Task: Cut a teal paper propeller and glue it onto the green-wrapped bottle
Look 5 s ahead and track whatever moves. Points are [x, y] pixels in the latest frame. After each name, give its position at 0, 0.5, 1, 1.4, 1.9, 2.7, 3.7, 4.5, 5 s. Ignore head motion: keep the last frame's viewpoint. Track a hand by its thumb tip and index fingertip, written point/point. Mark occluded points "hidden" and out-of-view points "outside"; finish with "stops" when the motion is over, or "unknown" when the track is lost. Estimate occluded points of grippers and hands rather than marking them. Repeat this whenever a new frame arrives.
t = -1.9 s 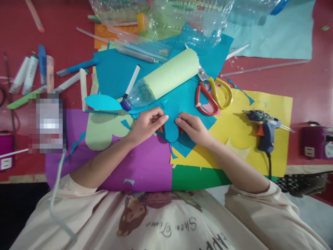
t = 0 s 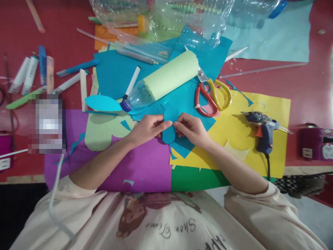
teal paper propeller cutout: [170, 125] [171, 124] [173, 124] [172, 125] [173, 120] [168, 119] [170, 116] [168, 123] [170, 127]
left hand: [173, 123]/[158, 130] [172, 120]/[159, 134] [171, 120]/[159, 133] [172, 122]/[157, 131] [172, 124]/[166, 127] [166, 114]/[158, 122] [169, 120]/[170, 118] [166, 120]/[161, 123] [168, 125]/[166, 117]
right hand: [172, 123]/[179, 128] [171, 124]/[180, 131] [173, 123]/[180, 130] [172, 122]/[178, 132] [175, 125]/[175, 126] [169, 128]/[175, 131] [172, 124]/[179, 132] [171, 130]/[175, 123] [177, 118]/[181, 121]

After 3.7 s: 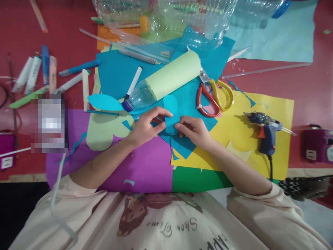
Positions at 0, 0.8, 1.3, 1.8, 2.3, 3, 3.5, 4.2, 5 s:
teal paper propeller cutout: [171, 117] [169, 123] [172, 127] [172, 128] [171, 126] [172, 125] stops
left hand: [171, 121]/[171, 118] [168, 120]/[163, 123] [170, 126]/[168, 118] [174, 125]/[165, 128] [173, 124]/[164, 128] [174, 121]/[162, 127] [178, 126]/[164, 133] [179, 126]/[163, 132] [179, 125]/[164, 135]
right hand: [174, 124]/[180, 132] [172, 131]/[177, 123] [179, 118]/[183, 122] [180, 119]/[183, 121] [181, 118]/[184, 121] [179, 119]/[183, 123] [176, 122]/[182, 128] [171, 126]/[186, 130] [173, 124]/[184, 132]

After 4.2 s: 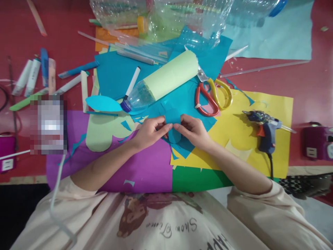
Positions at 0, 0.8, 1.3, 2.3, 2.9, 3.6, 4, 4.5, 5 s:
left hand: [178, 125]/[162, 132] [177, 125]/[163, 135] [177, 126]/[164, 133] [173, 126]/[161, 132] [171, 127]/[160, 132] [170, 125]/[159, 130] [168, 123]/[159, 129] [168, 123]/[159, 130] [171, 127]/[163, 133]
right hand: [169, 125]/[185, 130] [172, 124]/[183, 132] [171, 122]/[185, 130] [167, 129]/[181, 133] [167, 128]/[180, 131] [168, 127]/[181, 130] [169, 125]/[181, 129] [170, 126]/[181, 129] [169, 128]/[178, 132]

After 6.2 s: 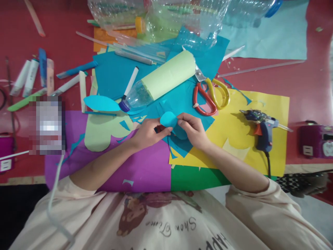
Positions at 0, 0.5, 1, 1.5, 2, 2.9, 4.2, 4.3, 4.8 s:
teal paper propeller cutout: [169, 122] [169, 121] [167, 127] [172, 122] [171, 129] [173, 130] [171, 122] stops
left hand: [174, 128]/[168, 135] [168, 125]/[161, 128] [164, 121]/[161, 126] [168, 124]/[165, 109] [169, 125]/[174, 123] [167, 126]/[176, 127] [171, 123]/[167, 123] [171, 123]/[167, 123] [171, 125]/[163, 113]
right hand: [175, 120]/[177, 126] [168, 129]/[172, 136] [170, 126]/[175, 132] [174, 122]/[180, 127] [172, 124]/[178, 128] [175, 125]/[180, 128] [170, 124]/[178, 127] [170, 124]/[178, 127] [173, 122]/[178, 128]

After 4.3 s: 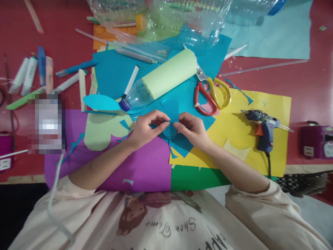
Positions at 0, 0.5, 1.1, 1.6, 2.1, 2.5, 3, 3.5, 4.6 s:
left hand: [172, 123]/[168, 123] [172, 125]/[163, 112] [174, 126]/[160, 130] [170, 126]/[159, 130] [169, 123]/[160, 129] [168, 123]/[161, 128] [166, 121]/[159, 122] [170, 122]/[163, 123] [170, 124]/[158, 128]
right hand: [170, 124]/[178, 127] [173, 122]/[179, 128] [169, 125]/[178, 129] [169, 126]/[179, 132] [169, 125]/[180, 129] [169, 124]/[181, 129] [175, 119]/[182, 123] [176, 125]/[170, 127] [168, 125]/[178, 128]

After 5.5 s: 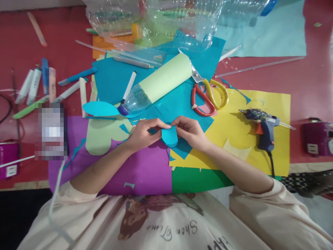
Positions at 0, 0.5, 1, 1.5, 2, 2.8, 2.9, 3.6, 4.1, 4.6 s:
teal paper propeller cutout: [170, 135] [169, 135] [168, 131] [168, 128] [168, 130] [169, 131] stops
left hand: [166, 130]/[169, 131] [163, 129]/[169, 131] [163, 130]/[169, 123] [170, 130]/[169, 126] [170, 128]/[168, 126] [169, 126]/[168, 127] [168, 125]/[166, 128] [166, 124]/[164, 131] [165, 121]/[163, 128] [167, 126]/[164, 131]

